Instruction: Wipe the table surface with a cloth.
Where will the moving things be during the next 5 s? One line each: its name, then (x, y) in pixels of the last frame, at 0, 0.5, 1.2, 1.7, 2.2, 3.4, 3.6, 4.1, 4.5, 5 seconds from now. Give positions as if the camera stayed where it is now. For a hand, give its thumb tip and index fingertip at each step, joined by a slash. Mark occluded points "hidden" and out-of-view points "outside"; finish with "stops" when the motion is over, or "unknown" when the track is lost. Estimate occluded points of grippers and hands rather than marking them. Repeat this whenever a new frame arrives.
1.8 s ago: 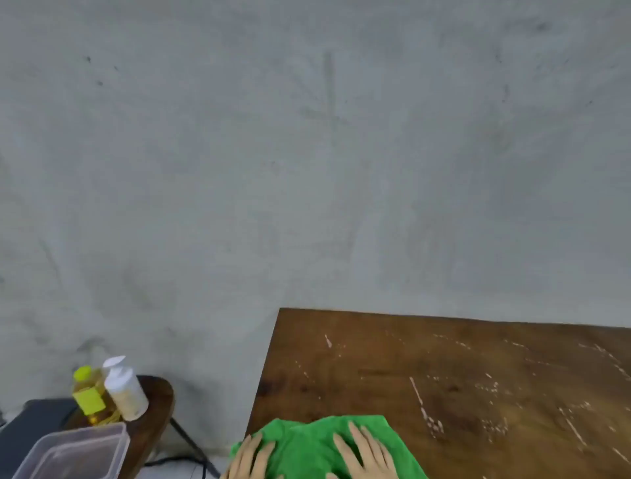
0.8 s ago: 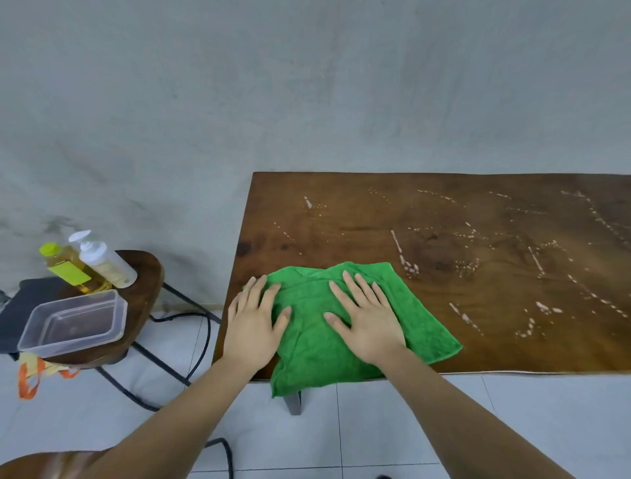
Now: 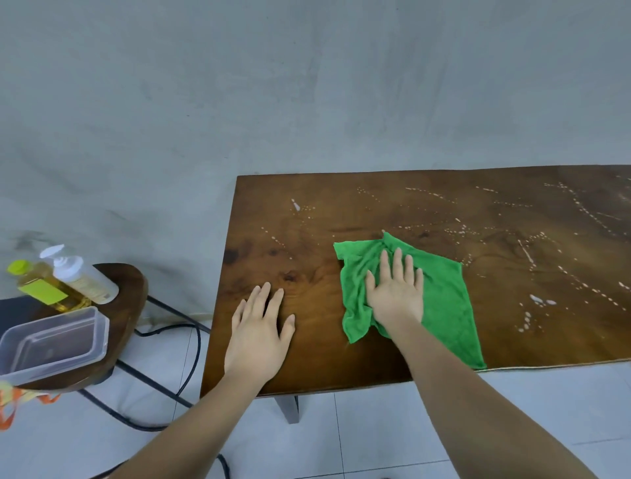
green cleaning cloth: (409, 294) (328, 280) (430, 236) (295, 233) (329, 204) (362, 282) (395, 292) (464, 299) (467, 304) (551, 291)
left hand: (291, 310)/(279, 286) (283, 299)/(272, 275) (284, 272)/(259, 256) (277, 272)/(251, 255) (278, 271)/(253, 256) (276, 278)/(261, 262) (299, 275)/(282, 258) (375, 294)/(356, 271) (400, 306)/(379, 281) (465, 293)/(436, 273)
right hand: (370, 269)/(388, 249) (315, 270)/(314, 243) (398, 217)/(410, 204) (259, 230)/(260, 212) (322, 193)/(324, 178) (353, 284)/(347, 257) (398, 284)/(394, 255) (467, 291)/(466, 263) (469, 295)/(471, 268) (555, 280)/(544, 254)

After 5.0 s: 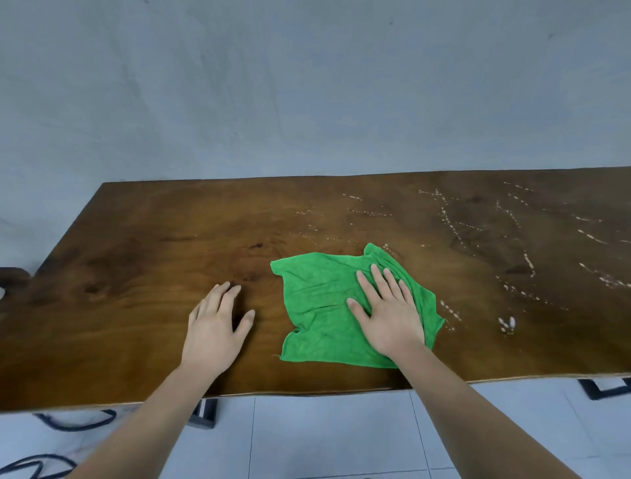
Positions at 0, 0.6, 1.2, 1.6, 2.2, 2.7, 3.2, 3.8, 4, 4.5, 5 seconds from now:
green cleaning cloth: (355, 308) (412, 297) (374, 318) (486, 279) (348, 274) (434, 243) (367, 237) (336, 213) (395, 204) (305, 221) (235, 239)
left hand: (252, 309)/(238, 287) (285, 305)/(267, 282) stops
right hand: (351, 297)/(362, 268) (400, 283)/(405, 260) (348, 323)/(344, 291) (463, 264)/(474, 247) (301, 272)/(308, 251) (417, 235)/(421, 217) (323, 227)/(332, 211) (322, 210)/(322, 195) (377, 196)/(387, 186) (261, 214)/(276, 199) (217, 248)/(214, 230)

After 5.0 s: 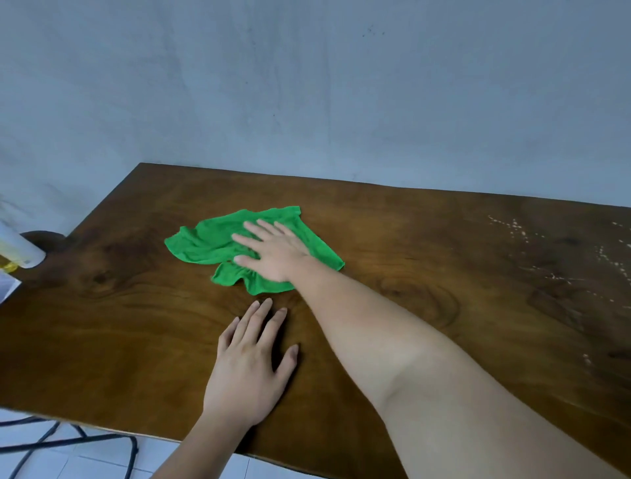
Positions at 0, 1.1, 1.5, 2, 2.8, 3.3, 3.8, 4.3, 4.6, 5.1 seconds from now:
green cleaning cloth: (256, 247) (416, 329) (407, 382) (513, 396) outside outside outside outside outside outside
left hand: (295, 342)/(283, 307) (296, 343)/(283, 306) (299, 351)/(288, 312) (411, 384)/(396, 341) (600, 409)/(540, 355) (597, 408)/(538, 354) (591, 405)/(534, 352) (590, 403)/(533, 351) (592, 406)/(536, 353) (594, 406)/(538, 352)
right hand: (234, 256)/(236, 232) (369, 323)/(383, 289) (369, 385)/(379, 342) (504, 402)/(499, 355) outside outside outside outside (584, 298)/(585, 273) outside/(612, 268)

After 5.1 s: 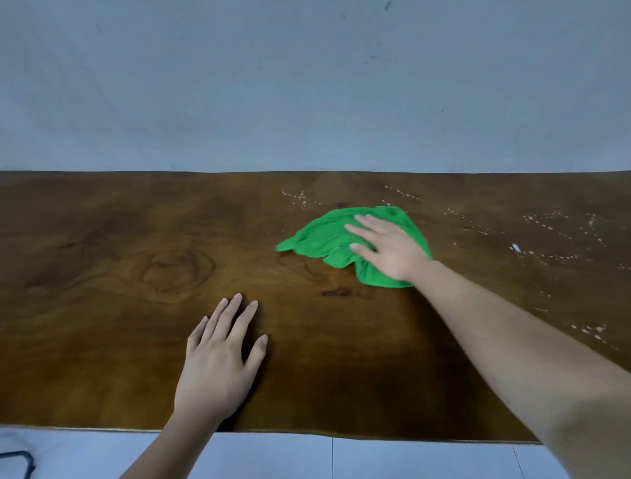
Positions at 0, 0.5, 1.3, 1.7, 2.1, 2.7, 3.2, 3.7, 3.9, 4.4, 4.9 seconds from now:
green cleaning cloth: (361, 243) (429, 226) (378, 199) (331, 206) (271, 228) (437, 256) (340, 307) (273, 228) (326, 203) (493, 213) (541, 257)
left hand: (266, 332)/(253, 298) (266, 329)/(255, 295) (266, 331)/(254, 297) (264, 331)/(253, 297) (265, 331)/(255, 297) (267, 328)/(254, 294) (263, 328)/(256, 297) (264, 331)/(253, 296) (270, 324)/(254, 291) (354, 307)/(335, 273) (411, 349)/(387, 314)
right hand: (349, 242)/(346, 222) (382, 206)/(406, 196) (361, 191)/(374, 179) (283, 199)/(298, 183) (250, 245)/(250, 223) (395, 247)/(414, 230) (287, 313)/(284, 283) (248, 228)/(245, 211) (310, 196)/(308, 182) (474, 199)/(478, 185) (512, 259)/(518, 238)

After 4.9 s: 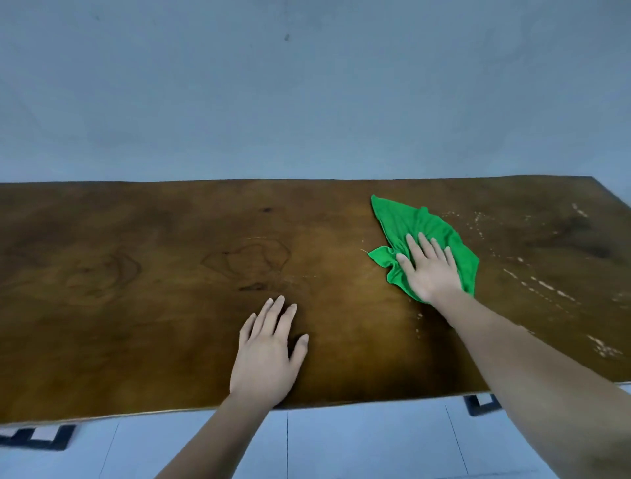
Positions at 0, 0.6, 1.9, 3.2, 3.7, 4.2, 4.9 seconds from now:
green cleaning cloth: (424, 249) (430, 253) (516, 314) (520, 259) (530, 308) (508, 332) (510, 338)
left hand: (304, 330)/(294, 303) (320, 325)/(301, 298) (376, 312)/(353, 292) stops
right hand: (400, 252)/(410, 234) (425, 270)/(423, 260) (514, 311)/(504, 279) (517, 249)/(512, 231) (502, 304)/(503, 279) (517, 341)/(500, 310) (484, 337)/(482, 304)

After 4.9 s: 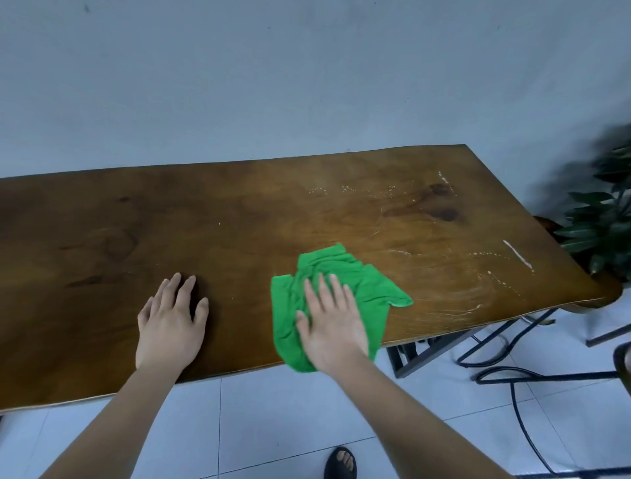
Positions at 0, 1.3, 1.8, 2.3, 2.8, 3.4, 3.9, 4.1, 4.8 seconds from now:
green cleaning cloth: (330, 304) (532, 256) (428, 272) (383, 234) (477, 198) (316, 216) (454, 175) (481, 185) (358, 229)
left hand: (203, 294)/(191, 276) (351, 265)/(332, 246) (347, 264)/(330, 243) (343, 264)/(321, 242) (346, 262)/(324, 245) (345, 262)/(318, 244) (348, 259)/(323, 239) (349, 258)/(323, 239) (348, 261)/(321, 244)
right hand: (300, 306)/(312, 275) (530, 245)/(532, 229) (401, 272)/(399, 247) (377, 227)/(365, 211) (458, 190)/(467, 179) (300, 219)/(287, 205) (450, 167)/(450, 157) (483, 176)/(486, 167) (337, 238)/(321, 223)

